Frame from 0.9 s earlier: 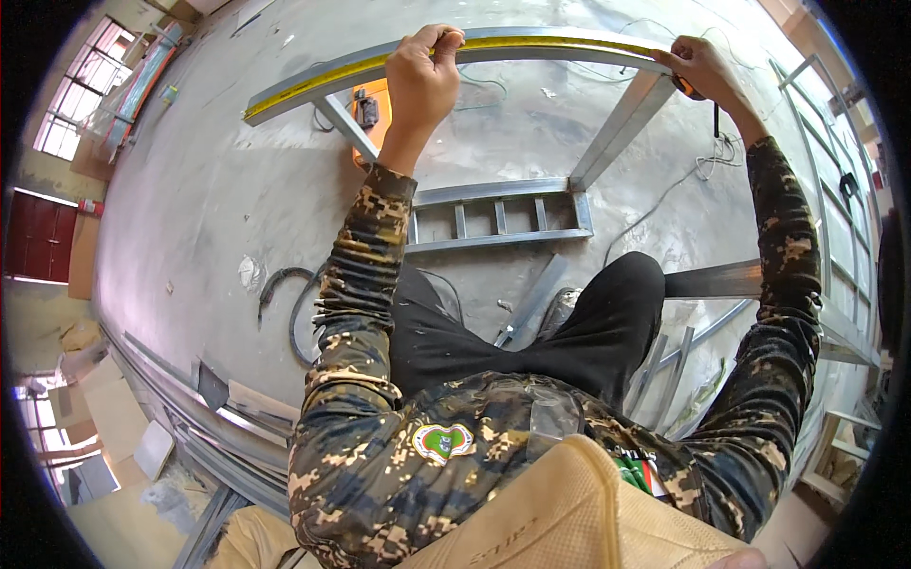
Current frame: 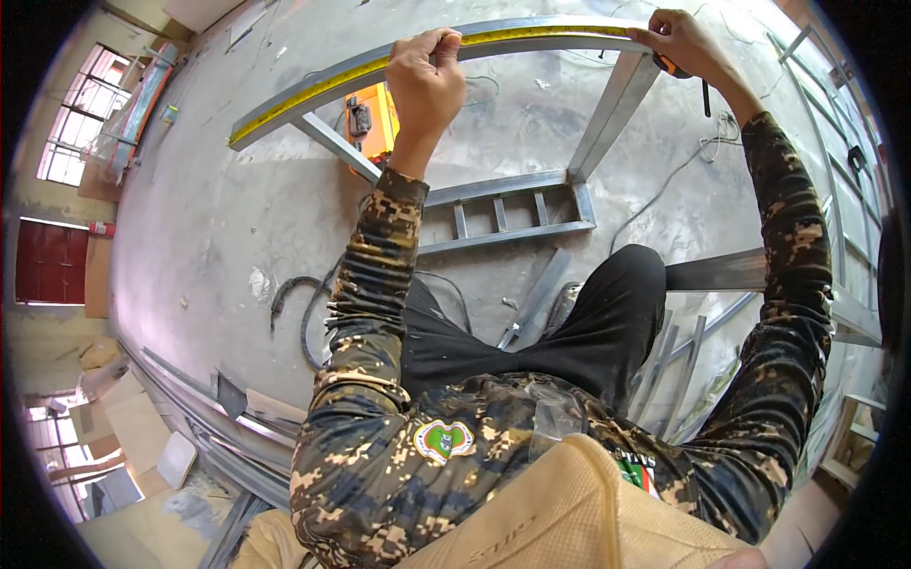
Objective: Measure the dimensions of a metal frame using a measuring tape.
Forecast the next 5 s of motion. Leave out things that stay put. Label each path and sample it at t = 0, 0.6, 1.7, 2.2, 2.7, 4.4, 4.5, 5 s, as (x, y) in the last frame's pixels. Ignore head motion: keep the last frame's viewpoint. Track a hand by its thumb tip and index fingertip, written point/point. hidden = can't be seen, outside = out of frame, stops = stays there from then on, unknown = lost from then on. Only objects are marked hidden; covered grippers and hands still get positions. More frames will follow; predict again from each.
orange tape measure with yellow blade: (481, 37) (494, 38) (520, 39) (591, 38) (499, 42) (605, 36) stops
left hand: (455, 36)/(456, 33) (470, 37)/(470, 36) (504, 25)/(504, 23) (587, 26)/(583, 23) (587, 26)/(581, 25) (599, 23)/(596, 25) (598, 24)/(595, 27) (598, 23)/(590, 19)
right hand: (641, 37)/(661, 45) (645, 38)/(666, 50) (648, 43)/(668, 52) (655, 49)/(676, 63) (643, 39)/(668, 47) (662, 46)/(682, 59) (662, 49)/(681, 61) (663, 46)/(677, 53)

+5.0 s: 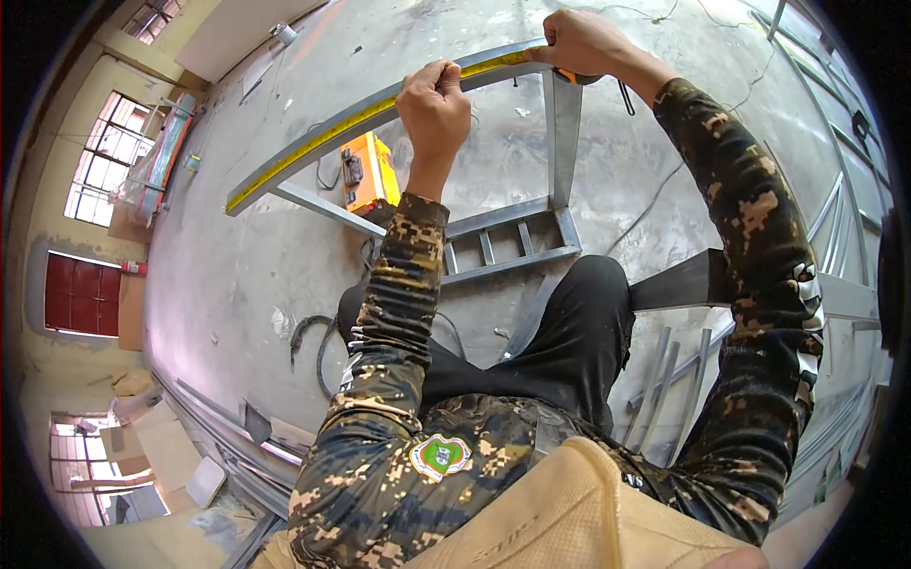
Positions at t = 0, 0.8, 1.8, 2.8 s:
orange tape measure with yellow blade: (473, 68) (477, 69) (468, 72) (353, 339)
left hand: (457, 63)/(452, 61) (459, 63)/(459, 64) (449, 65)/(450, 67) (225, 296)/(254, 293)
right hand: (544, 57)/(567, 58) (543, 56)/(576, 67) (531, 52)/(560, 43) (508, 410)/(542, 392)

